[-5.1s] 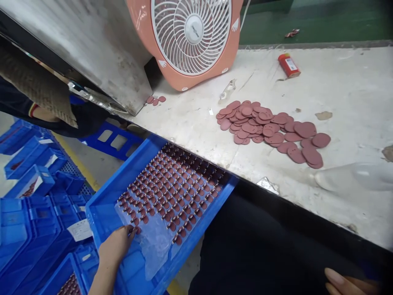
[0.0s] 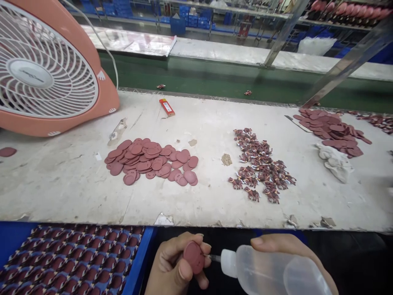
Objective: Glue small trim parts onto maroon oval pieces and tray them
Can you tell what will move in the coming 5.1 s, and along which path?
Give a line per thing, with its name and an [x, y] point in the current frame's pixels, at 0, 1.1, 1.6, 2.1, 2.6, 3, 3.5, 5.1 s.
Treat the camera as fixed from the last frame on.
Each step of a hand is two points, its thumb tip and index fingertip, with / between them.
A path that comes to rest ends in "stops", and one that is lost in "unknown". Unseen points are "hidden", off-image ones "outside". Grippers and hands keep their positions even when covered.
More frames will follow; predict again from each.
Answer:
small maroon and white trim part: [161, 86] [177, 95] [232, 92] [225, 248] [221, 256] [219, 263] [220, 266] hidden

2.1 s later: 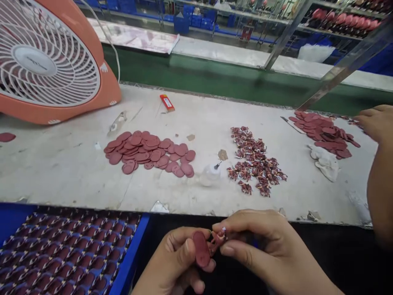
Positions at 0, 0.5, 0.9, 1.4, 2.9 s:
small maroon and white trim part: [217, 239] [212, 247] [211, 253] [211, 256] hidden
left hand: [197, 241]/[208, 247] [198, 242]/[207, 253] [200, 240]/[206, 257] [200, 239]/[209, 254] unknown
right hand: [216, 247]/[211, 236] [215, 257]/[204, 247] [213, 262]/[201, 256] [213, 258]/[204, 264] unknown

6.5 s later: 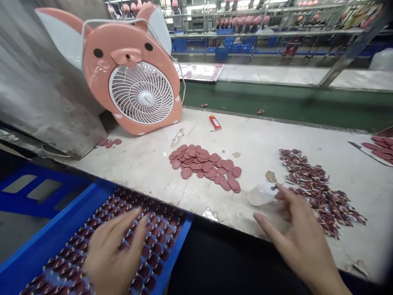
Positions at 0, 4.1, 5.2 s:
translucent glue bottle: [261, 194] hidden [265, 180]
small maroon and white trim part: [204, 106] [204, 106] [289, 102]

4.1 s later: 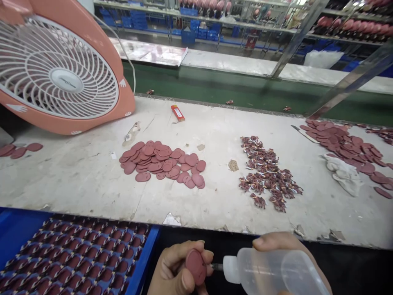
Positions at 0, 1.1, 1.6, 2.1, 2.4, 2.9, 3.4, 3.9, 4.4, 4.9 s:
maroon oval piece: hidden hidden hidden [211, 275] [212, 276] [211, 274] [210, 272] [209, 270] [203, 265] [195, 263]
small maroon and white trim part: [230, 102] [240, 103] [285, 98] [221, 258] [218, 261] [217, 271] [215, 274] [216, 273] [212, 269] [211, 259]

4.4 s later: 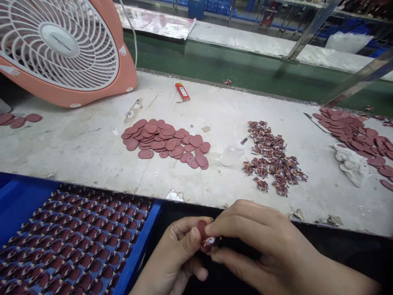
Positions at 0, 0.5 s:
maroon oval piece: [204, 234] [196, 232]
small maroon and white trim part: [209, 242] [204, 235]
left hand: [203, 226]/[211, 228] [178, 223]/[207, 220]
right hand: [220, 247]/[209, 236] [209, 239]/[201, 237]

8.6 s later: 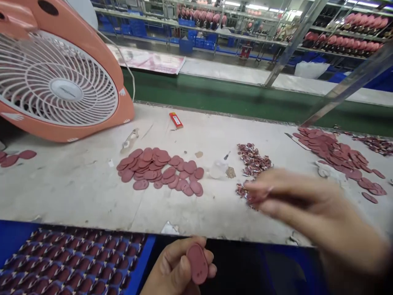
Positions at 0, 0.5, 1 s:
small maroon and white trim part: [259, 196] [223, 283] [219, 290]
right hand: [258, 196]/[250, 184] outside/[217, 293] outside

